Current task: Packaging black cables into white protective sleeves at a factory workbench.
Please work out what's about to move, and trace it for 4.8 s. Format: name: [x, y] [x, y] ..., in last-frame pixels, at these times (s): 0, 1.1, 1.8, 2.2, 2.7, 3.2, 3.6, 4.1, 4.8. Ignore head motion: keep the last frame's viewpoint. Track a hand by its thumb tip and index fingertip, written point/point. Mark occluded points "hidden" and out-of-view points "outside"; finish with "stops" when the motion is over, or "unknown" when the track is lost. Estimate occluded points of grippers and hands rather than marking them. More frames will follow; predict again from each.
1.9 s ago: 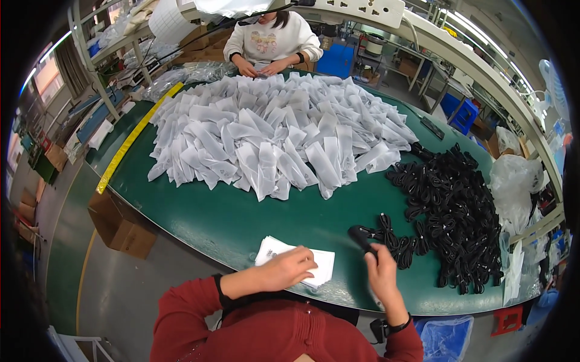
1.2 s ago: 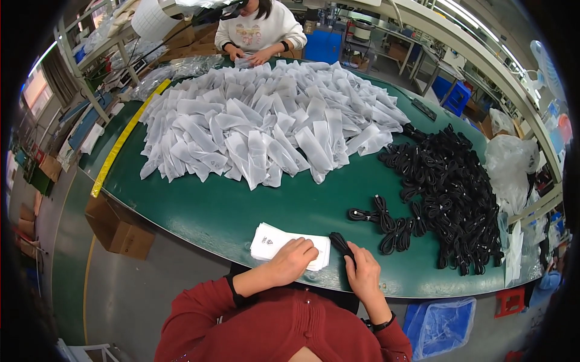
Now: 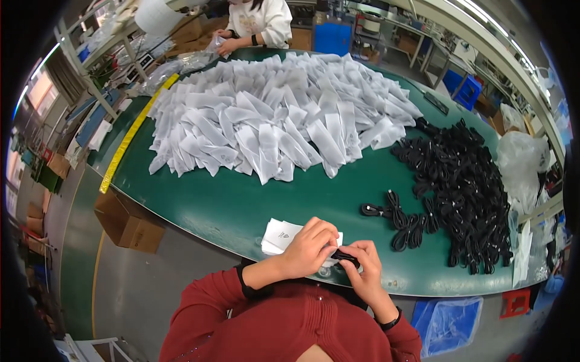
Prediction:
coiled black cable: [396, 208] [401, 210] [343, 257] [343, 254] [349, 238] hidden hidden hidden hidden
coiled black cable: [376, 211] [376, 211] [376, 211] [376, 211] [376, 211] [375, 212] [356, 247] [348, 264] hidden
white protective sleeve: hidden [300, 238] [302, 242] [303, 235] [315, 233] [294, 155] [294, 155] [294, 155] hidden
white protective sleeve: hidden hidden hidden hidden hidden [308, 240] [302, 242] [305, 245] [330, 209]
left hand: [333, 247]/[332, 245] [324, 256]/[326, 247] [323, 252]/[321, 249] [329, 247]/[326, 244] [334, 237]/[330, 233] [302, 190]/[301, 176] [325, 252]/[324, 248] [325, 254]/[326, 253] [326, 192]/[324, 193]
right hand: [343, 259]/[344, 249] [397, 220]/[403, 208] [353, 268]/[347, 253] [343, 263]/[339, 247] [343, 251]/[346, 233] [380, 223]/[380, 207] [358, 255]/[361, 235] [345, 272]/[343, 252] [363, 237]/[372, 221]

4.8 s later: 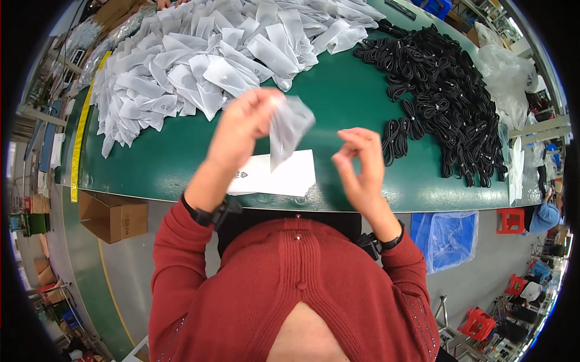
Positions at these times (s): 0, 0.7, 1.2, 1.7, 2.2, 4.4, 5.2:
coiled black cable: [390, 142] [363, 147] [328, 180] [322, 191] [329, 176] hidden hidden
coiled black cable: [401, 138] [401, 138] [401, 138] [401, 138] [401, 138] [401, 138] [342, 150]
white protective sleeve: [288, 129] [232, 87] [232, 87] [232, 87] [232, 87] hidden hidden
white protective sleeve: [271, 174] [271, 174] [267, 175] [267, 177] [268, 156] [210, 89] hidden
bunch of coiled black cables: hidden hidden hidden hidden [436, 123] [434, 120] [377, 108]
left hand: [277, 111]/[276, 112] [299, 180]/[300, 174] [294, 176]/[291, 173] [297, 179]/[293, 176] [287, 168]/[285, 166] [178, 72]/[183, 73] [296, 181]/[297, 170]
right hand: [336, 155]/[342, 133] [375, 157]/[376, 146] [339, 186]/[336, 173] [329, 196]/[328, 185] [337, 187]/[340, 176] [420, 108]/[433, 103] [352, 168]/[354, 150]

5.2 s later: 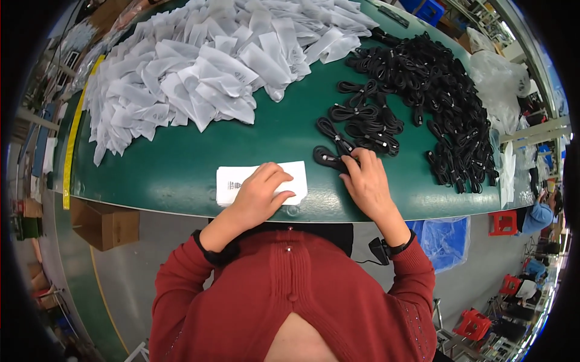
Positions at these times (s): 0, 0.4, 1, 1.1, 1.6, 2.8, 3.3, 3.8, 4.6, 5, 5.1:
coiled black cable: [333, 161] [330, 176] [318, 200] [317, 198] [294, 151] hidden hidden hidden hidden hidden hidden
coiled black cable: [334, 136] [334, 136] [334, 136] [334, 136] [334, 136] [322, 171] [315, 196] [320, 190] hidden hidden hidden
coiled black cable: hidden hidden hidden hidden hidden [365, 132] [365, 132] [365, 132] [359, 139] [357, 142] [344, 152]
white protective sleeve: [261, 184] [261, 183] [270, 177] [275, 178] [284, 171] [209, 109] [209, 109] [209, 109] hidden hidden hidden
white protective sleeve: hidden hidden hidden hidden hidden [261, 184] [263, 184] [263, 176] [265, 137] [220, 100] [220, 100]
left hand: [288, 192]/[289, 181] [292, 188]/[288, 185] [294, 193]/[292, 191] [296, 196]/[294, 194] [281, 158]/[278, 159] [291, 187]/[289, 184] [291, 191]/[289, 187] [288, 190]/[287, 187] [239, 121]/[246, 114] [272, 172]/[275, 162] [286, 187]/[288, 180]
right hand: [344, 177]/[346, 160] [341, 185]/[342, 177] [324, 204]/[323, 193] [320, 201]/[320, 190] [302, 183]/[309, 160] [335, 182]/[332, 166] [325, 199]/[319, 189] [332, 180]/[322, 185] [355, 147]/[360, 138] [366, 155]/[372, 149] [356, 165]/[363, 158]

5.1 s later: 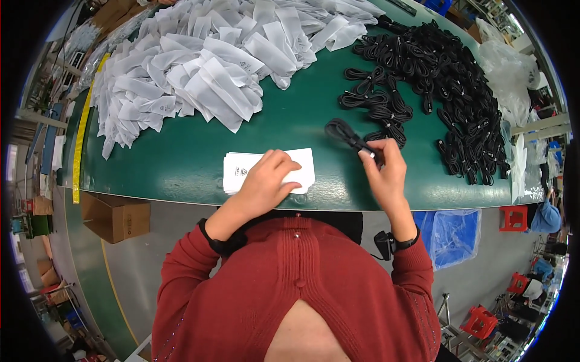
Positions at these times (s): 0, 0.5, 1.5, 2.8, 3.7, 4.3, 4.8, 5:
coiled black cable: [353, 140] [330, 179] [326, 184] hidden hidden hidden hidden hidden
coiled black cable: hidden [394, 132] [394, 132] [392, 115] [330, 165] [324, 184] [321, 173] [311, 151]
white protective sleeve: [269, 171] [268, 172] [275, 166] [267, 77] stops
white protective sleeve: hidden hidden hidden [267, 175] [265, 170] [279, 155] [282, 174] [300, 155]
left hand: [293, 175]/[295, 168] [294, 170]/[291, 168] [298, 182]/[297, 181] [294, 176]/[295, 163] [290, 166]/[288, 165] [297, 178]/[296, 174] [296, 162]/[291, 161] [296, 147]/[293, 149]
right hand: [364, 153]/[371, 146] [345, 191]/[351, 184] [334, 190]/[334, 178] [388, 124]/[396, 108] [337, 179]/[333, 154] [324, 194]/[318, 176] [317, 186]/[316, 168] [322, 175]/[326, 154]

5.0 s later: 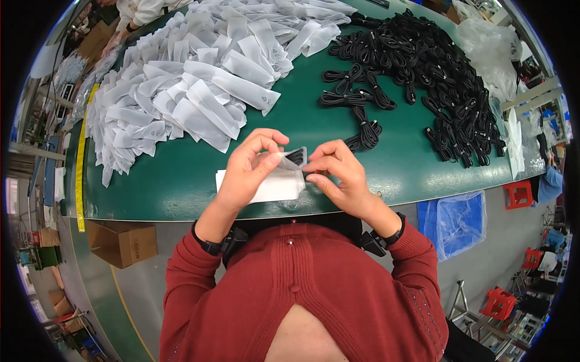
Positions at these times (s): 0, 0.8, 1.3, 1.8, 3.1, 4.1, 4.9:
coiled black cable: [364, 127] [326, 155] [308, 184] [312, 186] hidden hidden hidden
coiled black cable: [343, 100] [343, 100] [343, 100] [343, 100] [318, 178] [287, 169] hidden
white protective sleeve: [279, 163] [213, 156] stops
white protective sleeve: hidden [260, 182] [257, 183] [266, 182] [218, 85] [218, 85] hidden
white protective sleeve: hidden hidden hidden hidden [259, 184] [268, 166] [228, 124]
left hand: [279, 156]/[278, 158] [291, 187]/[289, 178] [286, 183]/[282, 180] [286, 178]/[283, 175] [285, 182]/[282, 180] [281, 152]/[278, 153] [200, 122]/[201, 108]
right hand: [310, 179]/[310, 159] [344, 159]/[337, 151] [326, 188]/[318, 176] [306, 190]/[303, 172] [334, 189]/[331, 177] [299, 174]/[294, 162] [294, 141]/[290, 131]

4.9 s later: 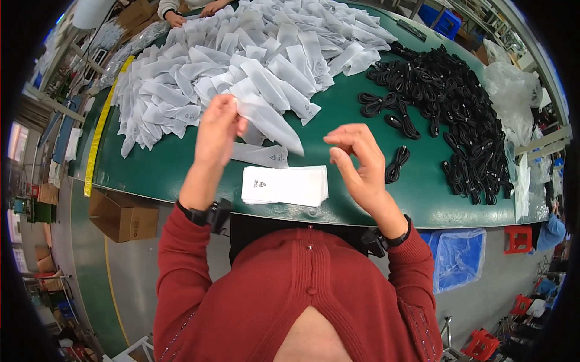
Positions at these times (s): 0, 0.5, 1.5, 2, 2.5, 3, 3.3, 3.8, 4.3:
coiled black cable: hidden hidden [373, 110] [373, 110] [359, 165] [356, 171] [341, 178] [333, 179] [356, 168]
white protective sleeve: [258, 155] [262, 148] [265, 116] stops
bunch of coiled black cables: [399, 80] [399, 80] [399, 89] [391, 126] [390, 119] stops
left hand: [244, 115]/[246, 103] [251, 133]/[282, 127] [253, 99]/[278, 89] [244, 113]/[274, 94] [303, 192]/[305, 181] [313, 197]/[313, 188] [327, 191]/[330, 168] [325, 196]/[328, 180] [313, 189]/[312, 178]
right hand: [331, 151]/[330, 142] [375, 148]/[380, 131] [376, 91]/[384, 75] [369, 126]/[375, 101] [361, 174]/[365, 163] [353, 175]/[357, 165] [340, 182]/[342, 172] [341, 178]/[349, 156] [355, 185]/[356, 166]

